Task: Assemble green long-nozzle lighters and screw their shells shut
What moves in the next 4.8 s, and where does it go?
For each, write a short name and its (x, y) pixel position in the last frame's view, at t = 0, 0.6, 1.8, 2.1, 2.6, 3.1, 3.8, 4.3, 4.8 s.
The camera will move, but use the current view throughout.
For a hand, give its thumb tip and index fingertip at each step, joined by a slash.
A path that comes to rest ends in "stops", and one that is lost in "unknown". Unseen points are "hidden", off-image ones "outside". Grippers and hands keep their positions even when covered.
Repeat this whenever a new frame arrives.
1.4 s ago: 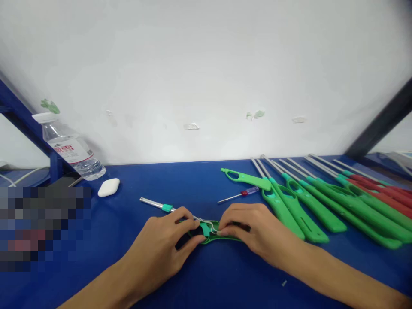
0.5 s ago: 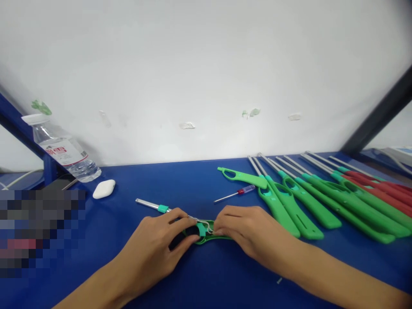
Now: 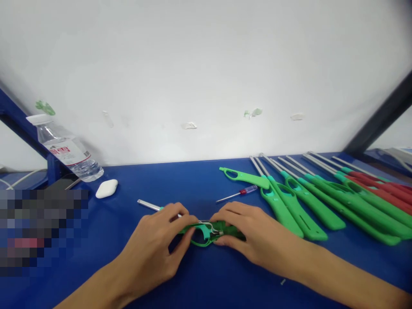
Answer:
open green long-nozzle lighter: (203, 229) (207, 219) (208, 219) (208, 220) (207, 220) (207, 225) stops
left hand: (189, 226)/(200, 224) (181, 212)/(190, 212) (187, 215)/(198, 217) (188, 214)/(197, 220) (191, 223)/(196, 225) (190, 220)/(206, 217) (191, 221)/(208, 222) (192, 222)/(205, 225) (191, 221)/(201, 224)
right hand: (217, 240)/(210, 227) (225, 228)/(217, 210) (225, 227)/(216, 212) (226, 227)/(217, 213) (223, 230)/(215, 214) (223, 234)/(218, 227) (221, 215)/(210, 217) (223, 217)/(210, 220) (223, 216)/(214, 219)

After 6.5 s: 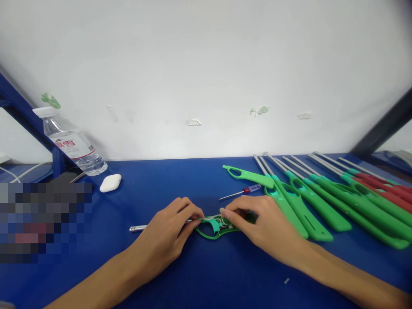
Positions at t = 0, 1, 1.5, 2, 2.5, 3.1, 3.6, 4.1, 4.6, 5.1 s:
open green long-nozzle lighter: (210, 223) (211, 225) (211, 225) (205, 225) (202, 227) (201, 227) (201, 227) (203, 227) (206, 228) (209, 229)
clear plastic gas tank: hidden hidden hidden (267, 226) (265, 225) (268, 187) (279, 209) (266, 203) (245, 226) (248, 224)
left hand: (196, 218)/(204, 223) (196, 218)/(211, 221) (192, 220)/(212, 224) (187, 216)/(201, 222) (188, 216)/(202, 215) (187, 213)/(202, 212) (187, 212)/(202, 212) (195, 223)/(211, 215) (214, 241)/(221, 235) (200, 231)/(214, 231)
right hand: (224, 209)/(224, 222) (225, 218)/(220, 224) (226, 219)/(222, 225) (251, 189)/(251, 196) (256, 215)/(268, 224) (263, 190)/(265, 199) (283, 217)/(279, 224) (244, 214)/(247, 219) (213, 241)/(220, 248) (218, 234)/(213, 227)

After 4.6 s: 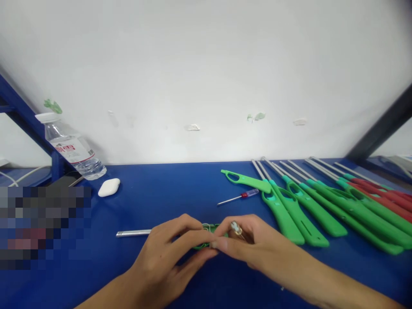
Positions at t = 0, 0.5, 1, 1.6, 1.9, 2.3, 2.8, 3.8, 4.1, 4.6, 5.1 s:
clear plastic gas tank: (241, 232) (244, 230) (228, 225) (221, 232) (221, 232) (220, 233) (221, 235) (221, 247) (223, 247) (234, 213) (233, 234)
small white valve lever: hidden hidden hidden (210, 231) (210, 231) (211, 234) (212, 236) (213, 247) (218, 250) (225, 213) (225, 236)
left hand: (211, 246)/(218, 240) (198, 236)/(211, 237) (202, 226)/(207, 236) (204, 228)/(208, 239) (203, 228)/(208, 239) (201, 230)/(208, 240) (201, 231)/(202, 245) (207, 239)/(202, 261) (215, 243)/(205, 265) (191, 219)/(200, 216) (197, 232)/(211, 229)
right hand: (209, 246)/(217, 254) (215, 240)/(210, 232) (224, 228)/(204, 211) (220, 238)/(202, 229) (221, 238)/(204, 230) (219, 237)/(208, 238) (220, 240)/(208, 236) (221, 246)/(213, 253) (224, 237)/(225, 252) (229, 215)/(223, 215) (229, 228)/(215, 233)

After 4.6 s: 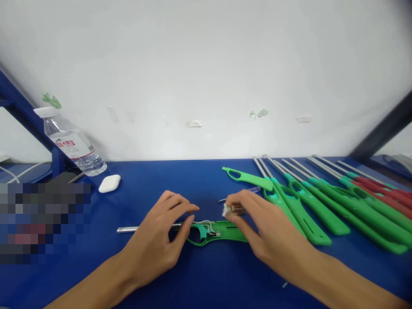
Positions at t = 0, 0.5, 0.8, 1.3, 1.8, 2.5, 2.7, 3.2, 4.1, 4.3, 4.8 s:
open green long-nozzle lighter: (200, 229) (204, 235) (203, 237) stops
clear plastic gas tank: (236, 210) (235, 232) (237, 237) (234, 227) (227, 218) (226, 221) (226, 221) (226, 225) stops
small white valve lever: (225, 210) (225, 233) (227, 239) (222, 226) (215, 216) (215, 220) (215, 220) (213, 222) stops
left hand: (191, 216)/(201, 213) (198, 229)/(212, 226) (199, 225)/(213, 229) (201, 223)/(208, 227) (202, 221)/(209, 224) (201, 221)/(210, 225) (200, 220)/(211, 224) (202, 223)/(206, 230) (201, 223)/(209, 228) stops
right hand: (231, 213)/(225, 212) (230, 225)/(216, 230) (232, 227)/(215, 232) (223, 230)/(212, 219) (227, 219)/(213, 216) (227, 220)/(209, 215) (227, 219)/(210, 218) (224, 228)/(207, 222) (223, 227)/(206, 222) (223, 228)/(206, 223) (223, 231)/(207, 227)

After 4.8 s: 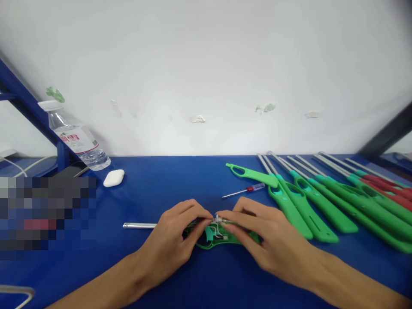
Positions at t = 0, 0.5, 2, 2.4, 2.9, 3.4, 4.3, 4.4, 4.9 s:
right hand: (228, 226)/(212, 221) (228, 226)/(211, 220) (230, 224)/(214, 218) (231, 219)/(219, 215) (228, 222)/(218, 217) (227, 223)/(217, 218) (228, 226)/(216, 219) (228, 227)/(216, 221) (226, 221)/(218, 215)

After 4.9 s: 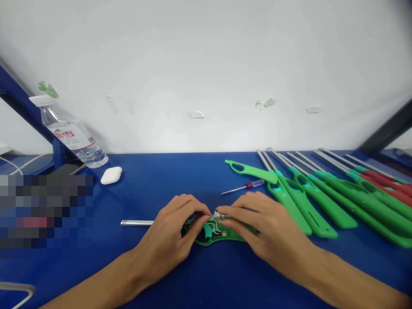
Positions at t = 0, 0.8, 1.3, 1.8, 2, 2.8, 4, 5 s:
clear plastic gas tank: (227, 216) (228, 219) (232, 218) (231, 223) (231, 224) (231, 225) (228, 228) (228, 228)
small white valve lever: (216, 215) (217, 217) (221, 216) (222, 222) (223, 222) (223, 223) (223, 226) (222, 226)
left hand: (204, 216)/(211, 220) (203, 213)/(209, 219) (203, 220)/(213, 216) (210, 231)/(215, 223) (208, 230)/(214, 219) (209, 233)/(212, 224) (212, 239)/(217, 229) (211, 239)/(218, 232)
right hand: (225, 218)/(216, 212) (223, 223)/(217, 218) (228, 220)/(222, 217) (228, 228)/(226, 228) (229, 229)/(228, 229) (231, 228)/(227, 228) (244, 235)/(225, 225) (246, 236)/(226, 225)

